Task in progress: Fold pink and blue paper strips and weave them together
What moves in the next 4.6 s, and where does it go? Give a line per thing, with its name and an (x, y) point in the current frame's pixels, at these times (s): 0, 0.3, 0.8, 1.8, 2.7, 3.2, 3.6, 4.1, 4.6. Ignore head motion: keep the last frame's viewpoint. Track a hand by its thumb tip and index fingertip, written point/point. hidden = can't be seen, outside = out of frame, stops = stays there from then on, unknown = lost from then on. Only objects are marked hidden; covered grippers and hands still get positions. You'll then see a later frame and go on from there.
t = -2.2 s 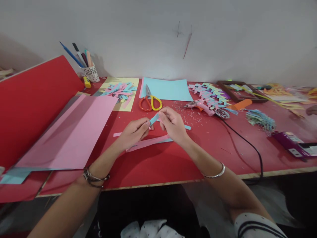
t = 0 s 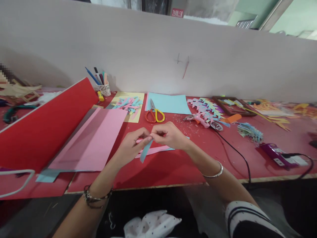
folded blue paper strip: (146, 150) (136, 154) (128, 159) (128, 158) (128, 153) (128, 154) (128, 155) stops
folded blue paper strip: (188, 138) (188, 138) (188, 138) (174, 133) (172, 120) (171, 116) (170, 122) (169, 122) (165, 123)
folded pink paper strip: hidden (152, 140) (146, 140) (145, 139) (146, 136) (148, 137) stops
left hand: (152, 136)/(147, 143) (143, 140)/(139, 146) (132, 143)/(128, 150) (131, 142)/(128, 148) (132, 139)/(129, 145) (133, 139)/(130, 146) stops
right hand: (152, 135)/(158, 141) (163, 139)/(161, 140) (161, 148)/(159, 148) (188, 139)/(186, 138) (182, 113)/(182, 114) (180, 107)/(180, 109) (177, 110)/(177, 112) (176, 110)/(175, 112) (172, 113)/(171, 115)

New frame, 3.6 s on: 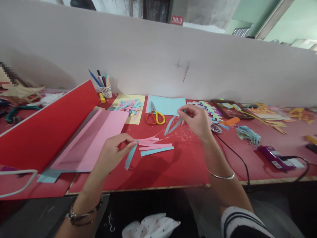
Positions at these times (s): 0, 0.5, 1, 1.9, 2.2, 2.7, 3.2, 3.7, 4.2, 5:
folded blue paper strip: (130, 156) (130, 156) (132, 157) hidden hidden hidden hidden (139, 156) stops
folded blue paper strip: (172, 124) (171, 124) (167, 125) (153, 132) (149, 147) (146, 153) hidden (149, 161) (147, 161) (147, 166)
folded pink paper strip: (150, 138) (150, 139) (151, 140) (150, 138) (152, 139) (151, 139) (148, 139) (150, 140) (152, 140) (169, 152)
left hand: (136, 141)/(132, 148) (136, 142)/(132, 149) (137, 142)/(134, 149) (139, 139)/(138, 144) (142, 140)/(141, 146) (144, 140)/(143, 145) (143, 140)/(141, 146) (144, 140)/(143, 146) (144, 140)/(143, 146) (144, 143)/(143, 150)
right hand: (178, 112)/(178, 114) (177, 113)/(176, 115) (173, 116)/(173, 118) (159, 129)/(153, 127) (152, 131)/(150, 132) (149, 134)/(147, 138) (148, 136)/(143, 139) (153, 140)/(152, 143) (157, 138)/(152, 142) (157, 143)/(153, 143)

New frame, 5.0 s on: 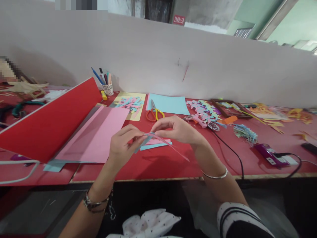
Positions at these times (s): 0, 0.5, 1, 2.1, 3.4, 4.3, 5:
folded blue paper strip: (146, 140) (146, 142) (144, 143) (144, 141) (146, 144) (146, 147) (147, 150)
folded pink paper strip: (167, 143) (165, 143) (166, 143) (155, 136) (154, 135) (150, 134) (148, 136)
right hand: (156, 134)/(152, 135) (154, 136)/(150, 138) (153, 136)/(150, 137) (148, 138)/(151, 141) (149, 137)/(147, 138) (146, 134)/(148, 141) (147, 137)/(150, 144)

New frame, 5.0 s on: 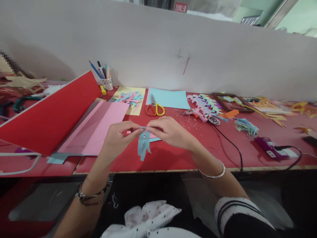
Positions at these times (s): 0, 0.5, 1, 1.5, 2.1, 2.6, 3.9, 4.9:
folded blue paper strip: (147, 142) (148, 139) (148, 141) (149, 137) (142, 142) (142, 144) (142, 143) (146, 134)
folded blue paper strip: (155, 139) (155, 139) (155, 139) (155, 139) (155, 139) (156, 136) (172, 116) (162, 120)
folded pink paper strip: (148, 129) (149, 130) (148, 127) (150, 126) (156, 124) (154, 126) (150, 124) (151, 124)
left hand: (142, 129)/(141, 134) (145, 137)/(140, 139) (147, 127)/(143, 137) (147, 126)/(144, 135) (142, 127)/(141, 132) (140, 130)/(140, 131) (142, 127)/(141, 130) (147, 124)/(146, 128)
right hand: (146, 129)/(150, 137) (148, 129)/(151, 137) (149, 128)/(156, 136) (151, 125)/(156, 133) (169, 126)/(169, 125) (167, 138)/(164, 138) (181, 114)/(177, 115) (163, 117)/(162, 120)

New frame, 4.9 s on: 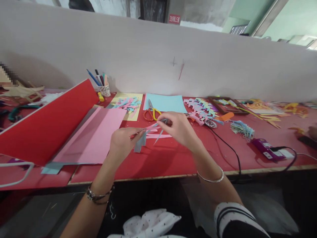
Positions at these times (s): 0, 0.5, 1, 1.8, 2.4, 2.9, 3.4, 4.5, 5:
folded blue paper strip: (138, 143) (141, 142) (142, 143) (141, 144) (142, 148) stops
folded blue paper strip: (143, 140) (147, 140) (147, 141) (146, 143) (147, 146) (147, 149) (145, 151) stops
folded blue paper strip: (156, 127) (157, 137) (157, 144) (151, 144) (152, 147) (152, 151) (149, 155) (154, 157) (150, 154)
left hand: (144, 130)/(143, 134) (146, 129)/(146, 133) (147, 130)/(147, 135) (147, 131)/(147, 135) (149, 133)/(148, 138) (149, 134)/(141, 144) (151, 137)/(148, 143) (151, 141)/(152, 141) (146, 135)/(148, 138)
right hand: (159, 122)/(158, 126) (159, 125)/(155, 126) (158, 127)/(154, 129) (156, 130)/(152, 131) (155, 130)/(152, 133) (151, 131)/(151, 134) (152, 130)/(155, 134) (150, 135)/(163, 141) (151, 141)/(155, 142)

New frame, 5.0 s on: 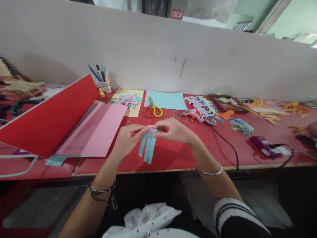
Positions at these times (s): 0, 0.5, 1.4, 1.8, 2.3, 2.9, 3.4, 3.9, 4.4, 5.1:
folded blue paper strip: (143, 143) (158, 150) (144, 152) (149, 151) (143, 149) (142, 151) (147, 150) (145, 151) stops
folded blue paper strip: (148, 146) (162, 150) (144, 149) (149, 148) (146, 146) (158, 143) (148, 146) (146, 147) (145, 148) (148, 147)
folded blue paper strip: (152, 147) (166, 151) (142, 146) (150, 146) (154, 142) (154, 141) (153, 141) (151, 140) stops
folded pink paper strip: (151, 128) (155, 133) (135, 136) (135, 136) stops
left hand: (148, 129)/(149, 133) (154, 137)/(151, 146) (136, 153)/(131, 161) (136, 152)/(137, 144) (139, 151)/(139, 145) (136, 153)/(138, 150) (138, 153)/(138, 152) (136, 155)/(138, 155) stops
right hand: (152, 136)/(156, 136) (165, 134)/(165, 138) (144, 154)/(142, 147) (166, 144)/(158, 145) (148, 152)/(143, 150) (143, 152)/(139, 150) (148, 151)/(148, 149) (148, 147)/(148, 150) (146, 149)/(145, 146) (144, 145)/(146, 149)

